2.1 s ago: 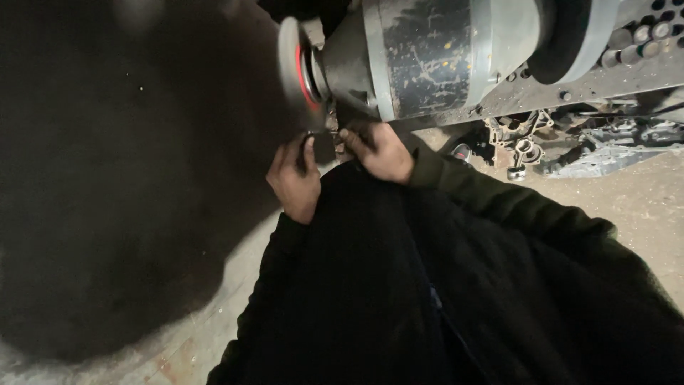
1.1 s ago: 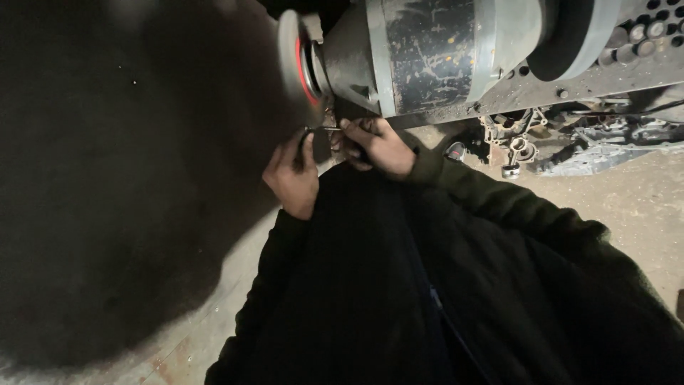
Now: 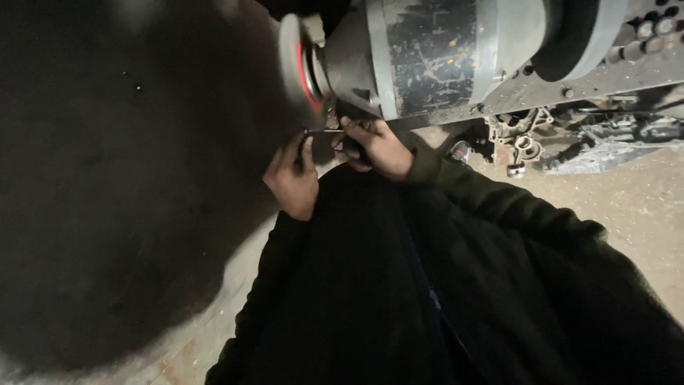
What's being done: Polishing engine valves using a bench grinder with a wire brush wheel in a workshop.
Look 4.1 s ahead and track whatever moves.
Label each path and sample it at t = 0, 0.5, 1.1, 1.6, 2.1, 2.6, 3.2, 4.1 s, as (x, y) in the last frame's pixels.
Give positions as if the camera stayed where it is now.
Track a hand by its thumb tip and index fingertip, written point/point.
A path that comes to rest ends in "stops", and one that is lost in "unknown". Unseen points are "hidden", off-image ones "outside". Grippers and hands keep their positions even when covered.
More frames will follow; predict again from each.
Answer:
right hand: (344, 119)/(338, 146) (343, 117)/(338, 143) (343, 118)/(338, 143) (344, 117)/(341, 142) (345, 115)/(342, 144) (340, 138)/(342, 152) (345, 121)/(343, 140) (346, 113)/(343, 141)

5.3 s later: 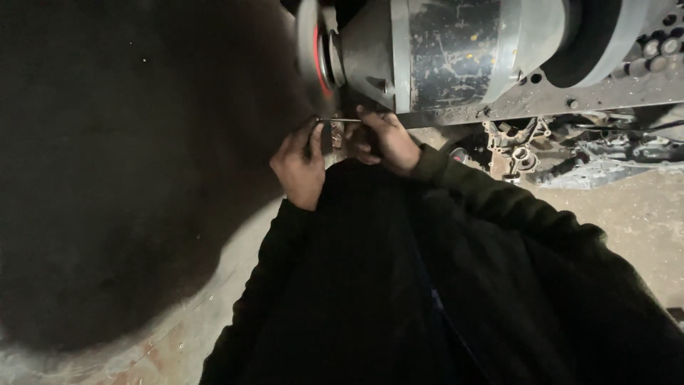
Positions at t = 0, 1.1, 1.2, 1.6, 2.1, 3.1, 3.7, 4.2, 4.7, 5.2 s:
engine valve with shiny brass-toned head: (338, 120) (339, 122) (337, 123) (332, 122) (336, 122) (335, 130) (409, 166) (491, 218) (541, 230) (556, 231)
left hand: (319, 126)/(313, 120) (321, 128)/(315, 120) (319, 128)/(313, 121) (316, 127)/(309, 121) (317, 125)/(311, 119) (340, 136)/(349, 137) (408, 169)/(411, 157) (495, 219)/(517, 211) (546, 232)/(576, 224) (557, 234)/(581, 223)
right hand: (361, 109)/(351, 136) (359, 116)/(353, 140) (355, 121)/(351, 142) (351, 124)/(348, 136) (358, 103)/(351, 129) (353, 138)/(357, 143) (420, 173)/(414, 169) (493, 218)/(492, 197) (537, 224)/(532, 208) (554, 225)/(547, 205)

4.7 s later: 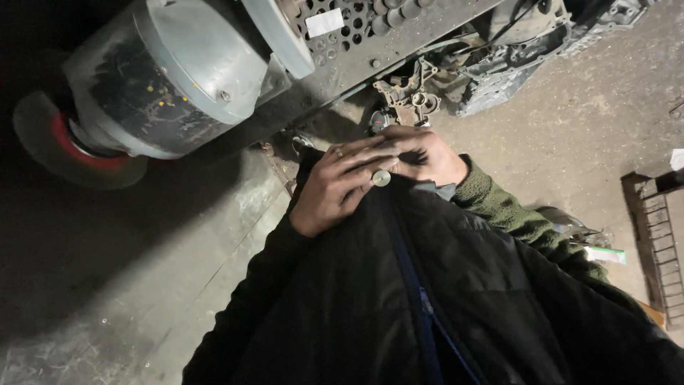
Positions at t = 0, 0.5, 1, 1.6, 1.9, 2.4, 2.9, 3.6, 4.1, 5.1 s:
engine valve with shiny brass-toned head: (382, 176) (393, 172) (393, 170) (395, 169) (393, 164) (542, 18) outside outside outside outside
left hand: (376, 180)/(393, 163) (388, 177)/(399, 158) (389, 176)/(397, 160) (392, 175)/(403, 156) (393, 168)/(407, 148) (394, 151)/(401, 131) stops
right hand: (387, 168)/(376, 156) (399, 164)/(384, 148) (398, 164)/(383, 149) (402, 164)/(385, 149) (394, 168)/(389, 154) (525, 18)/(521, 2) outside outside outside outside

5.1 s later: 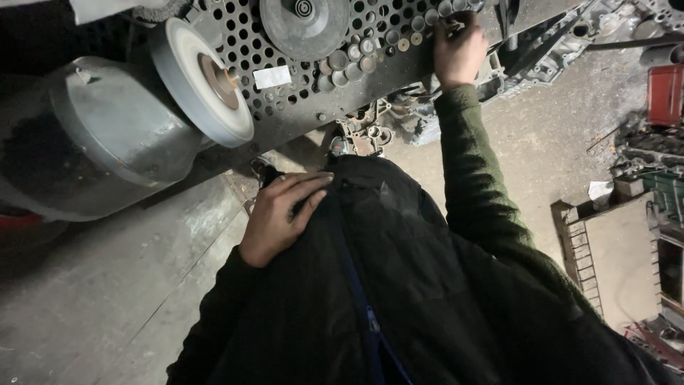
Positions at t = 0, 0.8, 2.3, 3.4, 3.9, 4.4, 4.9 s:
engine valve with shiny brass-toned head: (453, 26) (435, 47) (441, 38) hidden hidden hidden hidden
left hand: (324, 194)/(330, 176) (326, 195)/(331, 178) (327, 199)/(332, 182) (327, 201)/(332, 184) (325, 203)/(329, 185) (313, 206)/(318, 189) (303, 216)/(311, 193)
right hand: (440, 20)/(462, 11) (441, 55)/(445, 47) (468, 30)/(470, 15) outside unknown

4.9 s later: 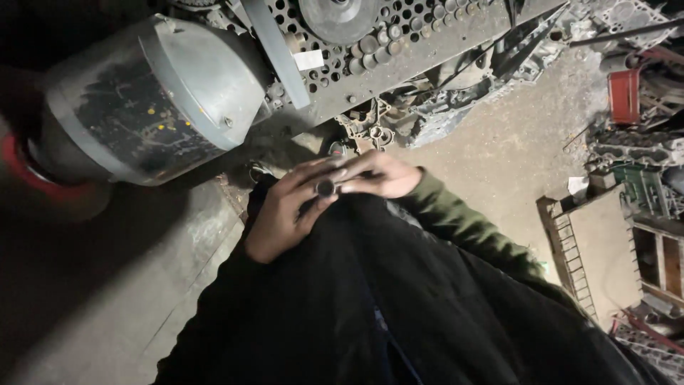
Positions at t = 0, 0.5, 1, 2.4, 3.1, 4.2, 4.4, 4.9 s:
engine valve with dark dished head: (326, 188) (295, 191) (270, 191) (360, 161) (366, 160) (241, 201) (145, 226) (115, 209)
left hand: (334, 195)/(341, 172) (285, 200)/(293, 180) (262, 203)/(269, 182) (360, 167)/(366, 149) (367, 165)/(373, 147) (236, 207)/(241, 193) (142, 233)/(154, 214) (98, 226)/(115, 213)
right hand: (348, 191)/(337, 186) (308, 195)/(292, 187) (285, 194)/(272, 183) outside (481, 30)/(494, 6) (265, 214)/(249, 206) (194, 241)/(184, 234) (145, 238)/(138, 230)

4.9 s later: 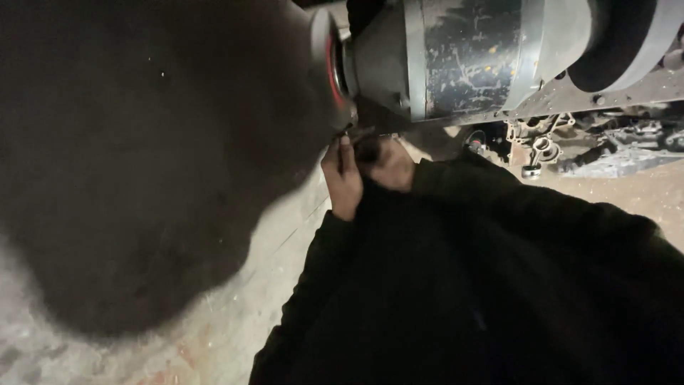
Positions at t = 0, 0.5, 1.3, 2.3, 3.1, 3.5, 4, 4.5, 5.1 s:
engine valve with dark dished head: (353, 130) (354, 131) (345, 132) (340, 132) (346, 136) (359, 141) (337, 126) (341, 129) (393, 166)
left hand: (346, 139)/(352, 134) (354, 138)/(352, 135) (339, 133)/(351, 131) (335, 135)/(348, 131) (340, 135)/(352, 134) (363, 152)/(366, 143) (335, 128)/(350, 123) (338, 130)/(350, 121) (395, 166)/(394, 165)
right hand: (358, 165)/(352, 156) (358, 157)/(353, 146) (355, 143)/(361, 137) (356, 138)/(372, 143) (356, 144)/(367, 140) (388, 166)/(388, 153) (374, 142)/(363, 123) (371, 142)/(377, 137) (423, 175)/(428, 161)

